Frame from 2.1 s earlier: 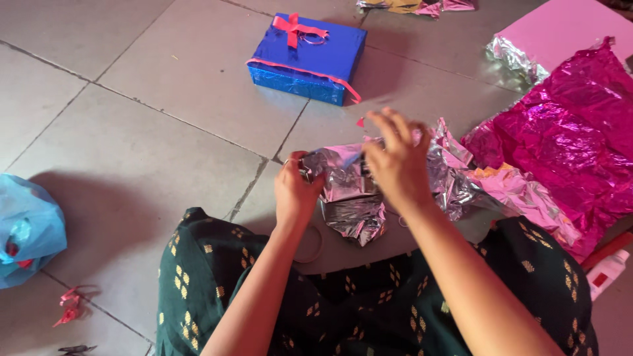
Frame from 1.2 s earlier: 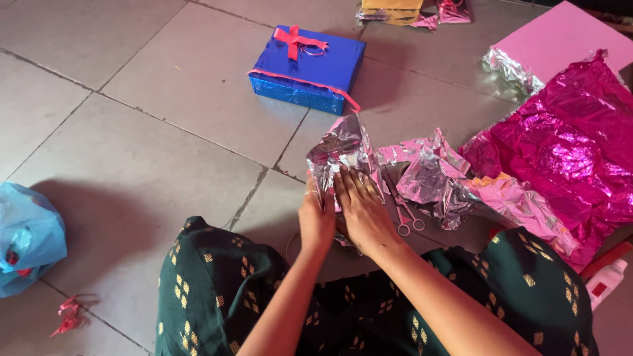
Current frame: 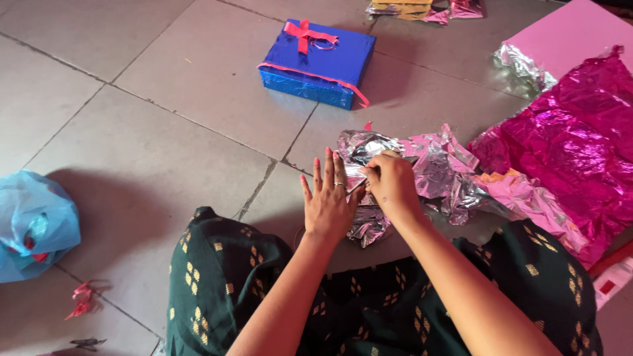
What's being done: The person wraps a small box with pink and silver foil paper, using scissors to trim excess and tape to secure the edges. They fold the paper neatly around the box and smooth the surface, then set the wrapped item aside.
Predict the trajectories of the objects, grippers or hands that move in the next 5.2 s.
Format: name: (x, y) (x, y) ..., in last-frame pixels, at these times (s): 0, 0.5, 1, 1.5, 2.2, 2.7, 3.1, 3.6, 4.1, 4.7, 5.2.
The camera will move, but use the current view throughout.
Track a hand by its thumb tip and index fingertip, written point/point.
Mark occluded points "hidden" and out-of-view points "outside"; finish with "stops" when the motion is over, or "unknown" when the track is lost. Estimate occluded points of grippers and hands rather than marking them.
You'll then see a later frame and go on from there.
small box wrapped in pink and silver foil: (356, 180) (358, 178) (366, 182) (356, 179) (358, 182) (353, 178) (362, 173) (354, 167) (352, 180) stops
left hand: (363, 188)/(334, 155) (367, 207)/(338, 159) (373, 213)/(346, 171) (370, 215)/(362, 171) (366, 213)/(360, 182) (364, 217)/(363, 169) (365, 214)/(353, 165) (355, 219)/(353, 174) (357, 212)/(354, 163) (352, 206)/(334, 148) (340, 170)/(341, 155)
right hand: (362, 170)/(369, 171) (370, 178)/(371, 178) (393, 167)/(422, 144) (372, 168)/(380, 168) (336, 154)/(360, 149) (369, 122)/(378, 112) (375, 178)/(398, 145) (356, 177)/(362, 145) (366, 186)/(372, 154) (349, 199)/(353, 165) (339, 208)/(350, 171)

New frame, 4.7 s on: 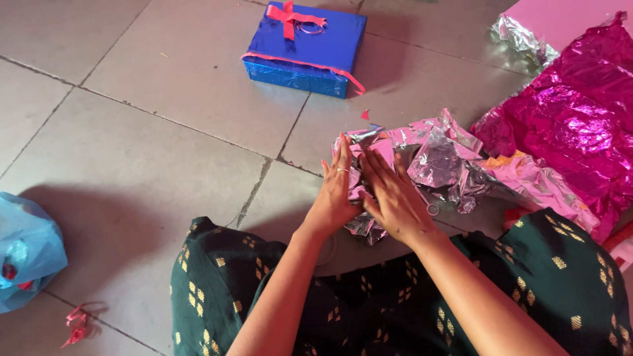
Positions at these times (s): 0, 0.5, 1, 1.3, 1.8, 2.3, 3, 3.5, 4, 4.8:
small box wrapped in pink and silver foil: (360, 173) (360, 174) (365, 176) (367, 174) (368, 172) (387, 162) (370, 175) (387, 165) (366, 128) (324, 161)
left hand: (364, 199)/(342, 139) (351, 162)/(350, 146) (363, 120)/(365, 113) (353, 147)/(337, 121) (384, 204)/(329, 161) (421, 177)/(325, 176) (356, 216)/(321, 138) (391, 203)/(343, 136) (363, 172)/(321, 111) (281, 169)/(316, 183)
right hand: (361, 192)/(364, 155) (352, 202)/(361, 162) (350, 203)/(361, 166) (366, 189)/(375, 153) (391, 167)/(399, 160) (449, 136)/(451, 138) (459, 126)/(457, 125) (506, 126)/(509, 127) (428, 142)/(391, 156) (461, 157)/(442, 151)

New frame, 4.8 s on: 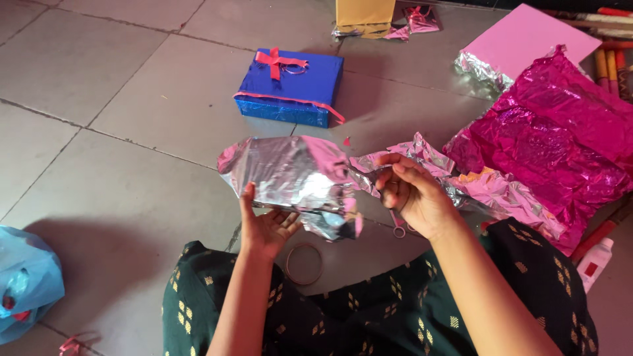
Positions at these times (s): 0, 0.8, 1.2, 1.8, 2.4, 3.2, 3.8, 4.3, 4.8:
small box wrapped in pink and silver foil: (292, 180) (304, 183) (307, 189) (323, 191) (339, 207) (350, 209) (327, 209) stops
left hand: (249, 189)/(287, 202) (265, 193)/(267, 187) (322, 218)/(264, 178) (332, 220)/(277, 185) (344, 244)/(296, 184) (343, 252)/(342, 198) (338, 247)/(324, 191) (336, 243)/(325, 191) (335, 243)/(326, 192)
right hand: (402, 169)/(386, 164) (379, 181)/(371, 184) (404, 216)/(412, 211) (313, 226)/(307, 209) (345, 192)/(364, 165) (364, 181)/(370, 173) (340, 242)/(331, 205) (340, 204)/(341, 202) (339, 195)/(332, 193)

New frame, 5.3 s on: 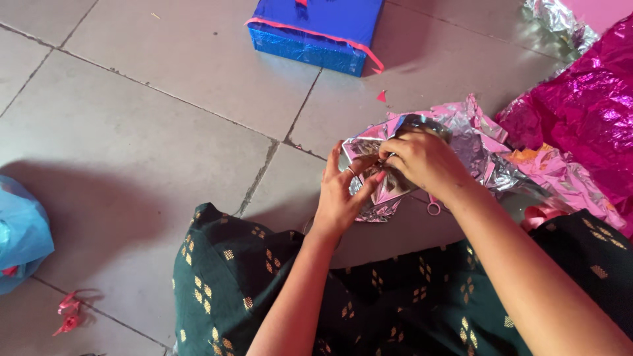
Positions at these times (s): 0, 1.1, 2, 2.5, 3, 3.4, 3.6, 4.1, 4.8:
left hand: (381, 185)/(375, 154) (381, 181)/(373, 153) (385, 184)/(370, 154) (384, 181)/(371, 157) (382, 180)/(368, 152) (384, 153)/(368, 148) (384, 156)/(365, 148) (381, 164)/(363, 149) (381, 164)/(364, 149)
right hand: (388, 161)/(386, 153) (384, 146)/(397, 130) (394, 168)/(375, 156) (403, 177)/(386, 165) (403, 180)/(388, 166) (401, 184)/(388, 166) (404, 184)/(386, 167) (456, 145)/(442, 127) (423, 145)/(455, 118)

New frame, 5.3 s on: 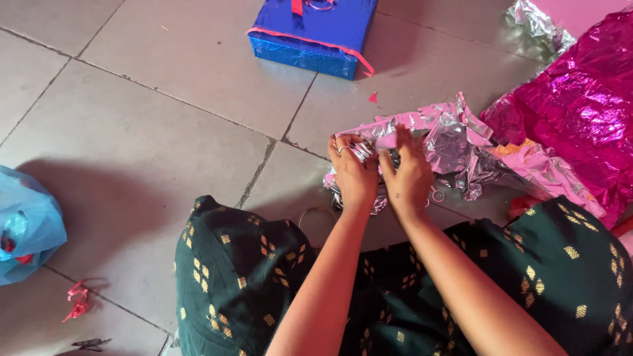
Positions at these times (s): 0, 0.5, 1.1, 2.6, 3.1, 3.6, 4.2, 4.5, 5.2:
small box wrapped in pink and silver foil: (370, 158) (369, 157) (372, 167) (368, 165) (362, 164) (373, 161) (375, 159) (375, 163) (314, 123)
left hand: (370, 159)/(355, 142) (372, 160)/(360, 142) (385, 147)/(372, 150) (374, 148)/(370, 149) (367, 202)/(358, 140) (403, 203)/(372, 165) (398, 191)/(392, 146) (399, 189)/(388, 149) (327, 146)/(315, 109)
right hand: (385, 151)/(399, 127) (386, 155)/(385, 128) (382, 153)/(387, 130) (382, 156)/(390, 134) (381, 150)/(384, 143) (388, 158)/(394, 155) (400, 169)/(397, 161) (401, 170)/(400, 165) (424, 179)/(422, 173)

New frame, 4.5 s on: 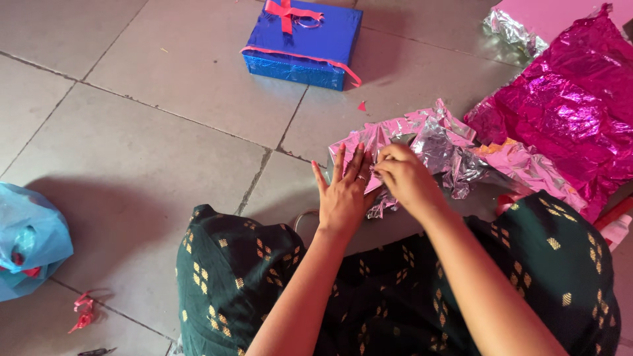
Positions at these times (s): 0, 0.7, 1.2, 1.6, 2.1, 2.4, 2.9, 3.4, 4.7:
small box wrapped in pink and silver foil: (358, 166) (301, 132) (285, 131) (287, 129) (286, 128) (287, 127) (286, 140) stops
crumpled pink and silver foil scrap: (441, 146) (441, 146) (443, 132) (441, 124) (447, 139) stops
left hand: (380, 189)/(367, 152) (312, 152)/(299, 118) (297, 150)/(282, 116) (298, 147)/(284, 115) (298, 146)/(283, 112) (300, 145)/(279, 102) (400, 166)/(388, 131) (404, 166)/(389, 130) (274, 148)/(233, 123)
right hand: (380, 171)/(379, 166) (407, 179)/(405, 174) (463, 150)/(470, 129) (411, 133)/(409, 127) (400, 145)/(390, 130) (399, 141)/(396, 134) (400, 137)/(401, 133) (404, 125)/(404, 123) (351, 123)/(348, 121)

